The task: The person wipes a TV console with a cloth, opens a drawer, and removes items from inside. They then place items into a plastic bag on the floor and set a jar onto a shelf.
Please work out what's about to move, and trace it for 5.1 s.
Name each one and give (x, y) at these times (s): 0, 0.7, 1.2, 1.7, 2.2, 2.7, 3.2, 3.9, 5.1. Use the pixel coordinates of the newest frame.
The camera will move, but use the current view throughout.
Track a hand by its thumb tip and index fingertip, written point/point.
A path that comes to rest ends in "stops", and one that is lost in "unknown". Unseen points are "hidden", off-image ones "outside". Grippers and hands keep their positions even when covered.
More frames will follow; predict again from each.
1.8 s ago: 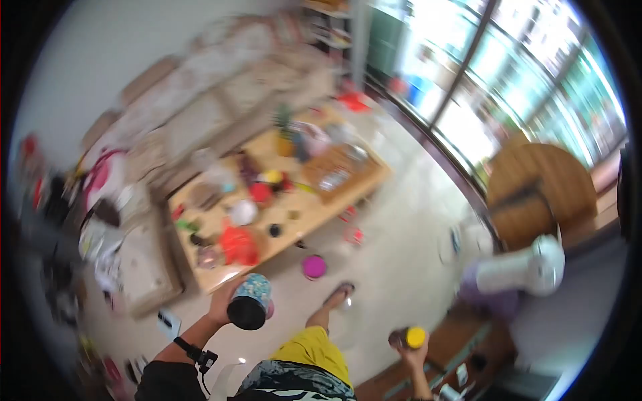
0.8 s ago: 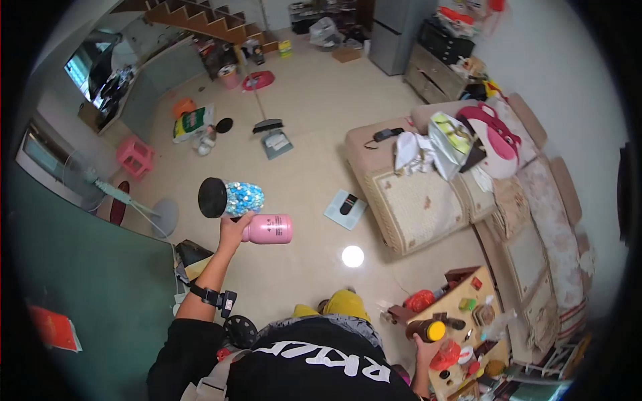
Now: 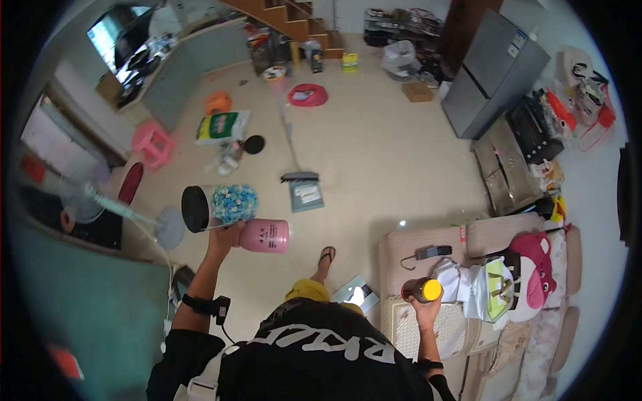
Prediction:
clear jar of blue pieces with black lid: (221, 206) (359, 71) (351, 52) (309, 34) (285, 34) (287, 82) (294, 98) (297, 103) (300, 104)
pink bottle: (264, 236) (370, 98) (346, 61) (299, 34) (281, 37) (299, 85) (309, 100) (311, 103) (314, 101)
dark jar with yellow lid: (421, 291) (451, 186) (454, 103) (428, 61) (390, 34) (360, 43) (335, 70) (328, 80) (332, 85)
left hand: (242, 218)/(240, 212) (368, 83)/(365, 78) (350, 54)/(347, 46) (306, 33)/(302, 28) (286, 35)/(282, 32) (294, 80)/(286, 84) (301, 95)/(295, 101) (302, 100)/(300, 105) (305, 99)/(302, 107)
right hand: (411, 297)/(434, 282) (444, 188)/(457, 182) (447, 103)/(460, 102) (425, 64)/(430, 59) (389, 37)/(392, 32) (362, 45)/(364, 41) (335, 71)/(334, 67) (326, 82)/(327, 76) (305, 92)/(300, 94)

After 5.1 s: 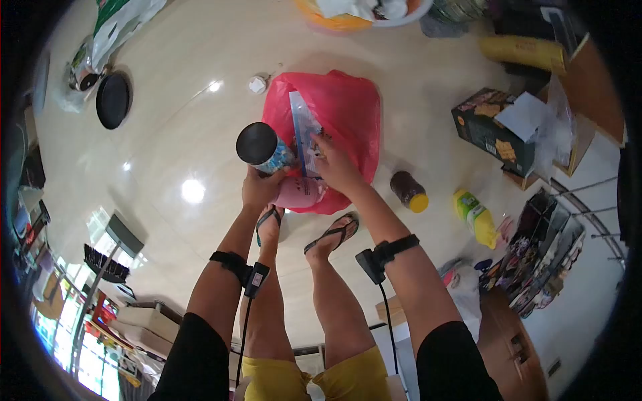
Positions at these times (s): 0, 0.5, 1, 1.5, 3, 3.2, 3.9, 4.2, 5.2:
clear jar of blue pieces with black lid: (266, 149) (296, 151) (325, 150) (363, 136) hidden hidden hidden hidden hidden
pink bottle: (296, 192) (304, 198) (307, 196) hidden (342, 136) (342, 136) (342, 136) (342, 136) hidden
dark jar with yellow lid: (408, 190) (408, 190) (408, 190) (408, 190) (408, 190) (408, 190) (408, 190) (408, 190) (414, 361)
red plastic bag: (329, 130) (324, 139) (317, 132) (323, 132) (331, 147) stops
crumpled white tissue: (258, 84) (258, 84) (258, 84) (258, 84) (258, 84) (258, 84) (240, 97) hidden hidden
left hand: (285, 167)/(265, 155) (305, 174)/(280, 144) (321, 173)/(303, 134) (370, 151)/(342, 120) (315, 237)/(316, 230) (291, 209)/(290, 203) (258, 102)/(251, 89) (321, 168)/(332, 141) (379, 383)/(414, 363)
right hand: (319, 156)/(310, 134) (350, 116)/(345, 87) (338, 57)/(339, 63) (370, 114)/(357, 115) (395, 117)/(379, 99) (404, 113)/(386, 90) (403, 129)/(390, 97) (438, 174)/(451, 155) (410, 377)/(433, 359)

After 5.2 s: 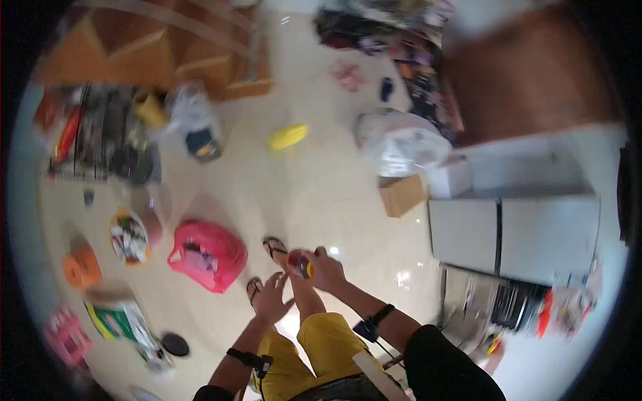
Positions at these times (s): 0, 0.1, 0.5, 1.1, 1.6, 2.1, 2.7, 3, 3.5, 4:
dark jar with yellow lid: (300, 265) (327, 297) (429, 389) outside (480, 376) (498, 346) (494, 335) stops
left hand: (295, 298)/(286, 271) (326, 319)/(321, 285) (420, 400)/(432, 384) outside (475, 378)/(482, 372) (493, 349)/(499, 340) (489, 335)/(496, 327) (486, 332)/(493, 324) (472, 357)/(472, 353) (461, 369)/(462, 367)
right hand: (302, 277)/(304, 251) (330, 313)/(333, 281) (427, 400)/(440, 380) outside outside outside outside outside outside outside

